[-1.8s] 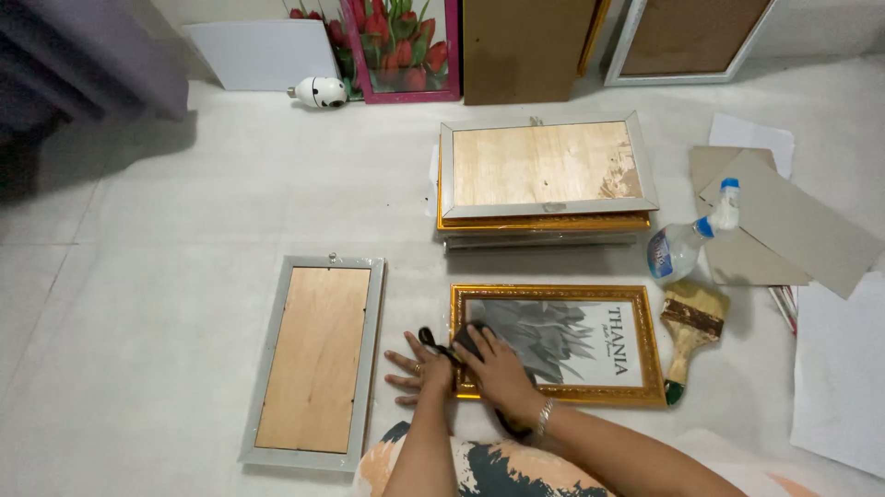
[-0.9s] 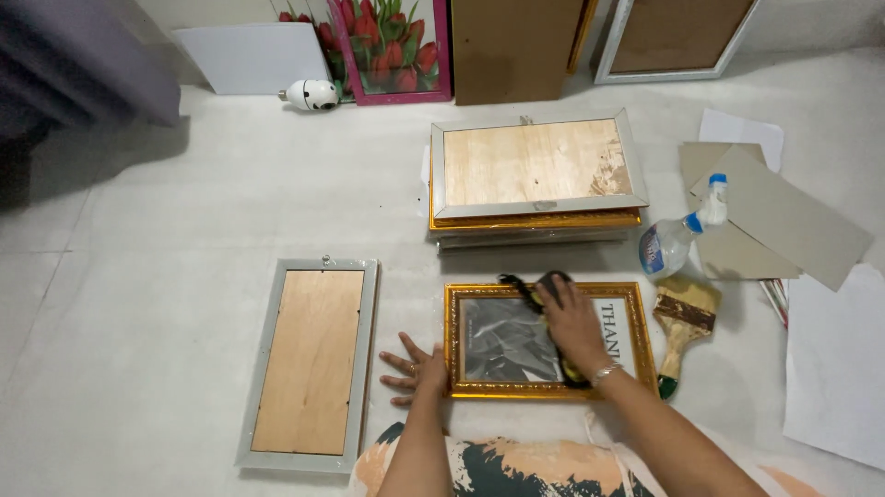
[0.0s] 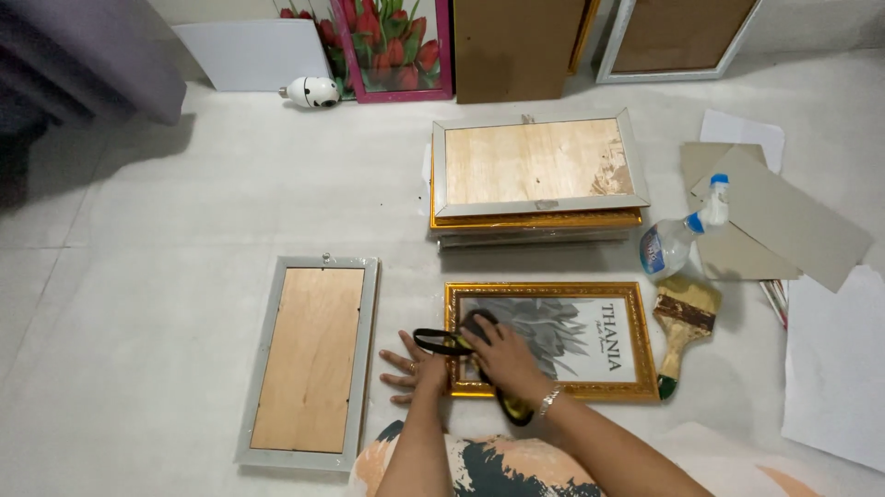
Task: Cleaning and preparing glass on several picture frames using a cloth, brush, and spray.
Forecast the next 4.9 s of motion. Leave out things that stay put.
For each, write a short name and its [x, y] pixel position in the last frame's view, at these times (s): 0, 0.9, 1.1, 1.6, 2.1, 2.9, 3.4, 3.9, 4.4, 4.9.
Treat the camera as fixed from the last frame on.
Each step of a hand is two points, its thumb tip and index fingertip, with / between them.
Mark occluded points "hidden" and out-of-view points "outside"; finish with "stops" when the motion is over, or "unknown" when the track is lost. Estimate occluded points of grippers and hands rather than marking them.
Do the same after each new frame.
black and yellow cleaning cloth: [487, 352] [467, 364] [527, 356] [547, 350] [485, 375] [465, 370] [631, 336] [496, 343] [479, 362] [566, 358]
left hand: [435, 339]/[399, 332] [444, 346]/[399, 337] [433, 344]/[397, 334] [431, 341]/[396, 333] [430, 341]/[395, 335] [432, 342]/[396, 336] [430, 342]/[395, 335] [429, 344]/[394, 336] [450, 330]/[424, 317] [585, 386]/[595, 351]
right hand: [474, 355]/[461, 330] [460, 374]/[447, 347] [528, 362]/[511, 343] [542, 367]/[537, 343] [499, 400]/[475, 381] [462, 395]/[449, 386] [630, 343]/[611, 322] [483, 355]/[478, 323] [623, 369]/[621, 349] [633, 341]/[638, 330]

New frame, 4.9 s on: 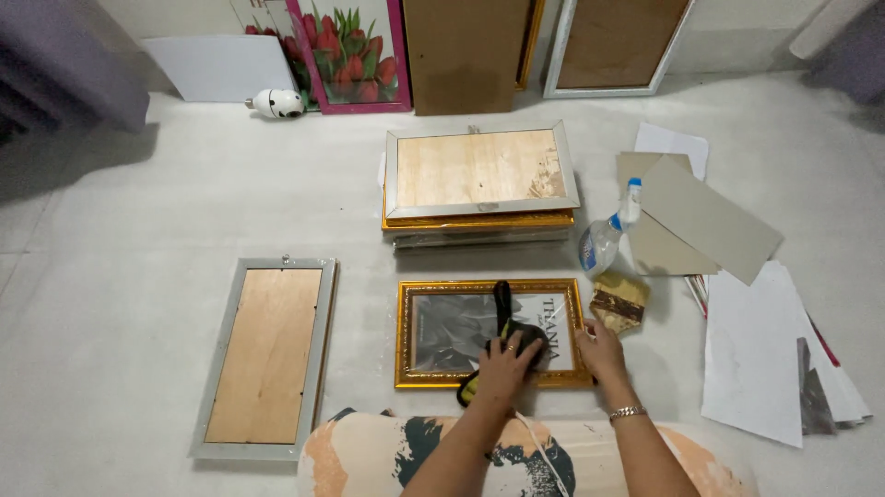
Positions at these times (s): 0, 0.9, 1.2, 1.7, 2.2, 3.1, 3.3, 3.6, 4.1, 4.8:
black and yellow cleaning cloth: [514, 348] [555, 356] [479, 342] [494, 338] [480, 317] [514, 301] [436, 291] [426, 289] [553, 296] [417, 299]
left hand: [531, 374]/[540, 341] [585, 372]/[598, 351] [493, 365]/[507, 339] [521, 346]/[526, 317] [491, 332]/[496, 303] [528, 324]/[537, 290] [446, 304]/[447, 275] [449, 296]/[435, 270] [571, 308]/[581, 281] [435, 314]/[426, 282]
right hand: [576, 332]/[582, 323] [606, 313]/[605, 310] [592, 314]/[591, 310] [590, 313]/[596, 302] [589, 314]/[593, 303] [585, 308]/[589, 304] [585, 305]/[586, 300] [581, 305]/[582, 300] [598, 297]/[601, 295] [590, 303]/[591, 300]

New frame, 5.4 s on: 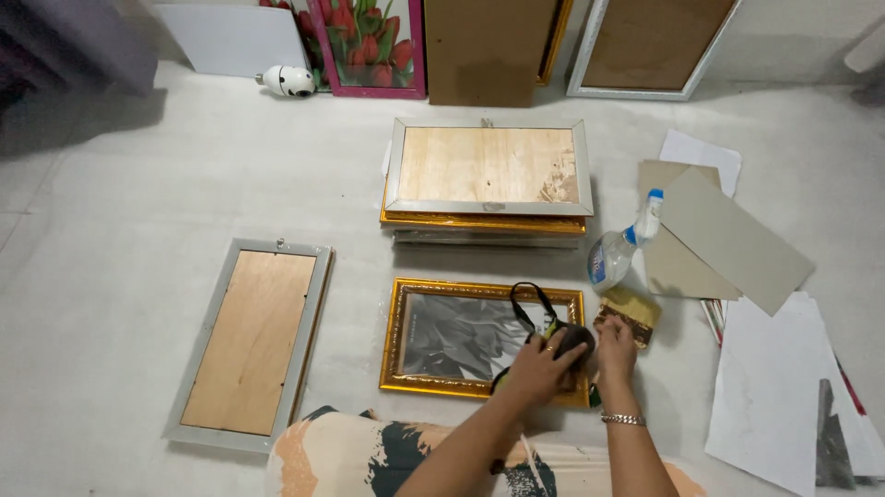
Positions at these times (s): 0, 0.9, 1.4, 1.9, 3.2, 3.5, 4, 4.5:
black and yellow cleaning cloth: [556, 348] [550, 355] [416, 342] [536, 367] [544, 367] [546, 306] [523, 372] [502, 298]
left hand: [565, 375]/[585, 345] [574, 377]/[583, 345] [417, 353]/[428, 329] [554, 379]/[566, 365] [566, 383]/[587, 374] [567, 315]/[582, 303] [547, 395]/[559, 378] [517, 308]/[532, 284]
right hand: [607, 323]/[610, 317] [604, 323]/[597, 318] stops

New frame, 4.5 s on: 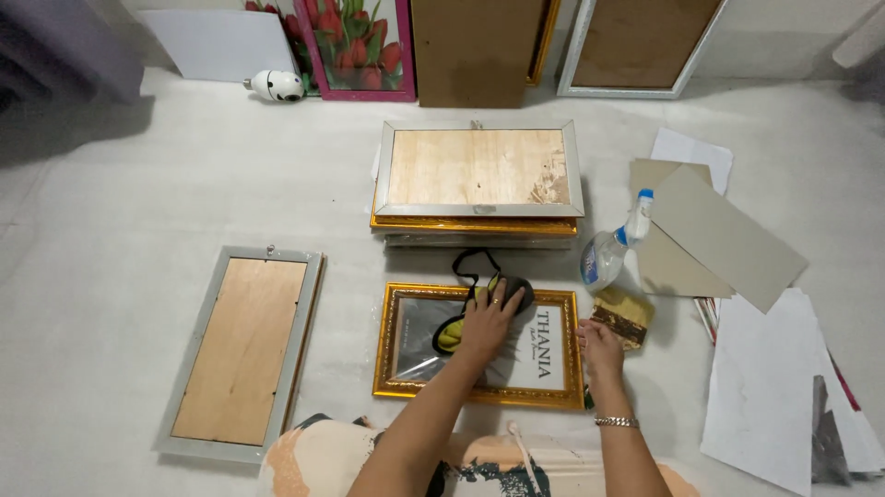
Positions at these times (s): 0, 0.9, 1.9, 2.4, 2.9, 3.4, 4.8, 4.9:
black and yellow cleaning cloth: [491, 304] [460, 311] [426, 336] [417, 331] [404, 361] [404, 311] [403, 362] [403, 372]
left hand: [506, 314]/[521, 289] [479, 320]/[491, 291] [445, 353]/[456, 320] [431, 337]/[438, 305] [418, 375]/[431, 340] [425, 321]/[421, 287] [416, 373]/[427, 342] [417, 391]/[430, 358]
right hand: [588, 329]/[582, 322] [578, 332]/[571, 325] [571, 333]/[566, 327] [569, 335]/[562, 330] [569, 336]/[561, 331] [569, 335]/[562, 331] [563, 335]/[554, 331] [561, 335]/[554, 331]

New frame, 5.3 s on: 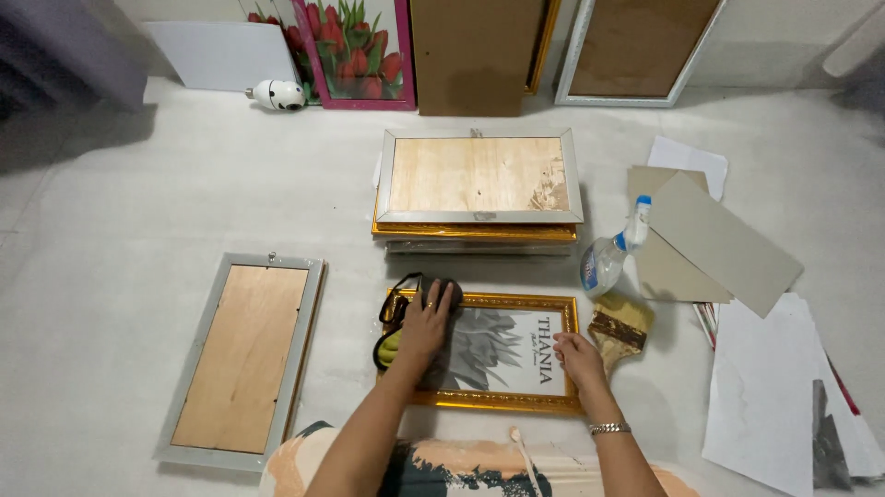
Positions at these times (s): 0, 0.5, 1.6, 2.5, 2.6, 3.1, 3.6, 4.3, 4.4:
black and yellow cleaning cloth: [422, 309] [473, 374] [502, 323] [505, 306] [508, 305] [542, 386] [542, 312] [536, 341] [535, 313]
left hand: [442, 313]/[450, 284] [501, 395]/[516, 372] [521, 341]/[540, 325] [522, 318]/[542, 294] [527, 310]/[539, 284] [559, 409]/[583, 392] [565, 317]/[572, 294] [566, 358]/[585, 344] [553, 335]/[575, 308]
right hand: [563, 340]/[556, 336] [562, 339]/[556, 336] [569, 338]/[563, 333] [587, 333]/[581, 327] [588, 331]/[582, 326] [591, 330]/[581, 326] [592, 331]/[582, 325] stops

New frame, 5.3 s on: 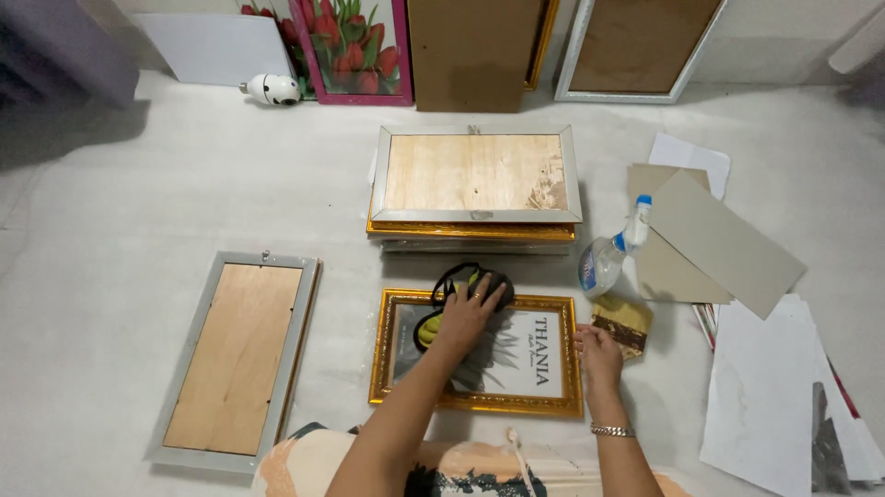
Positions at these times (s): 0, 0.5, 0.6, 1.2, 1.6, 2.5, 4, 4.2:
black and yellow cleaning cloth: [470, 300] [458, 383] [451, 370] [428, 357] [415, 338] [401, 325] [390, 378] [390, 363]
left hand: [492, 313]/[504, 285] [469, 413]/[496, 383] [469, 390]/[489, 364] [445, 372]/[461, 345] [429, 350]/[442, 317] [419, 337]/[423, 302] [405, 400]/[411, 362] [407, 372]/[413, 340]
right hand: [586, 333]/[580, 327] [579, 332]/[572, 327] [578, 333]/[571, 329] [576, 336]/[569, 329] [573, 337]/[567, 331] [570, 336]/[565, 331] [565, 340]/[557, 335] [565, 340]/[556, 335]

